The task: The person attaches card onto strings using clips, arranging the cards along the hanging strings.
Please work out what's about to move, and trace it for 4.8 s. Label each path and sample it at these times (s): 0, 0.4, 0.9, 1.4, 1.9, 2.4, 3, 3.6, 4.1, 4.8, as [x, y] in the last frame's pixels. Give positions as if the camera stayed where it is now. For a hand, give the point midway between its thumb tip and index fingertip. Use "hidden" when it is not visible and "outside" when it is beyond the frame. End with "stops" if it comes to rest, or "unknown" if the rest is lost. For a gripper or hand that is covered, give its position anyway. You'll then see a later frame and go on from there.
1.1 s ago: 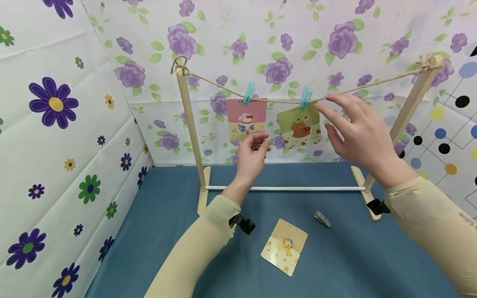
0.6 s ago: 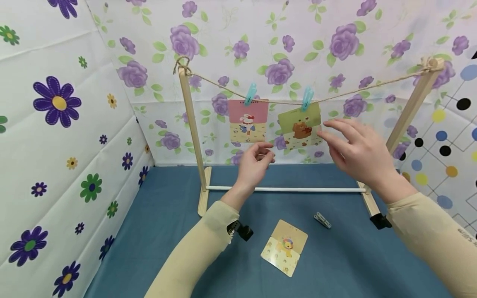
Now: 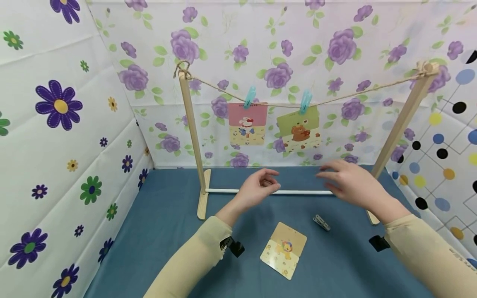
left hand: [276, 178] [276, 194] [278, 202] [279, 208] [283, 219] [287, 224] [285, 229] [284, 232] stops
right hand: [315, 180] [316, 200] [315, 208] [314, 214] stops

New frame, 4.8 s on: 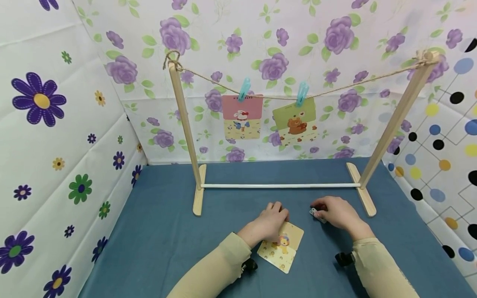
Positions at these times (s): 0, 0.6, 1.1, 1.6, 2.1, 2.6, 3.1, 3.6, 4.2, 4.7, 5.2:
yellow cartoon lion card: [281, 245] [281, 245] [281, 245] [281, 244] [281, 244] [281, 243] [283, 236] [283, 236] [283, 235] [286, 230] [286, 223]
left hand: [281, 230] [281, 230] [280, 229] [281, 229] [280, 229] [279, 223] [278, 215] [275, 212] stops

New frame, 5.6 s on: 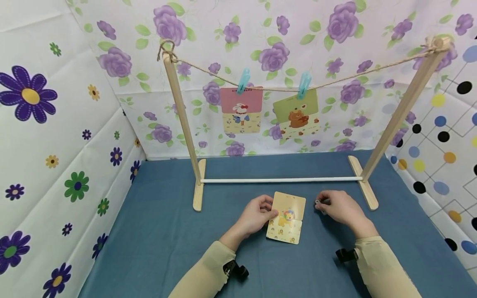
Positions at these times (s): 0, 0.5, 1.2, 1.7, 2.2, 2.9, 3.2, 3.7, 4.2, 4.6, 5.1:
yellow cartoon lion card: [286, 218] [286, 217] [286, 212] [284, 209] [283, 208] [285, 206] [287, 204] [289, 203] [292, 200] [295, 196] [300, 191]
gray clothespin: [319, 204] [320, 204] [327, 200] [330, 197] [334, 195] [340, 191] [346, 188] [349, 186] [355, 182] [360, 173] [368, 167]
left hand: [274, 206] [274, 206] [272, 202] [271, 200] [269, 198] [271, 196] [273, 195] [275, 193] [279, 190] [281, 187] [285, 181]
right hand: [310, 203] [311, 200] [316, 200] [319, 194] [325, 193] [332, 189] [338, 187] [344, 184] [352, 178] [359, 170] [368, 163]

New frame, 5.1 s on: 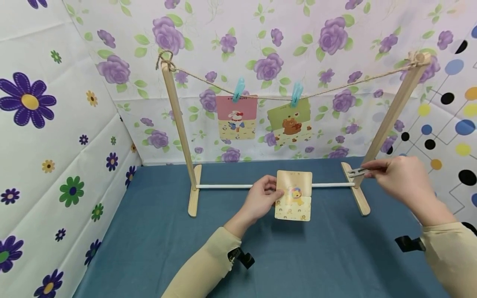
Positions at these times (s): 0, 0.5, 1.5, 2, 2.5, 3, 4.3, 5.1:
yellow cartoon lion card: [294, 195] [301, 185] [308, 164] [314, 152] [322, 145] [334, 137] [348, 123] [347, 121]
gray clothespin: [359, 172] [372, 158] [391, 134] [394, 117] [392, 109] [395, 95] [378, 70] [375, 75]
left hand: [279, 186] [285, 175] [291, 156] [297, 147] [304, 141] [314, 133] [327, 119] [327, 117]
right hand: [359, 169] [377, 153] [397, 129] [399, 109] [397, 102] [401, 89] [383, 65] [378, 72]

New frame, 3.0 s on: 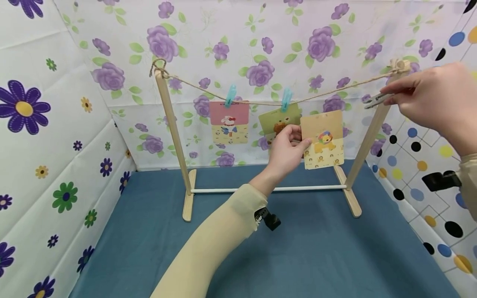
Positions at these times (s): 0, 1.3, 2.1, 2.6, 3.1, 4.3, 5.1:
yellow cartoon lion card: [323, 140] [336, 127] [335, 125] [337, 126] stops
gray clothespin: [378, 99] [362, 76] [359, 81] [359, 82] [361, 88] [362, 95] [360, 91]
left hand: [304, 136] [316, 123] stops
right hand: [383, 94] [366, 71] [362, 78] [360, 80] [361, 86] [360, 95] [351, 92]

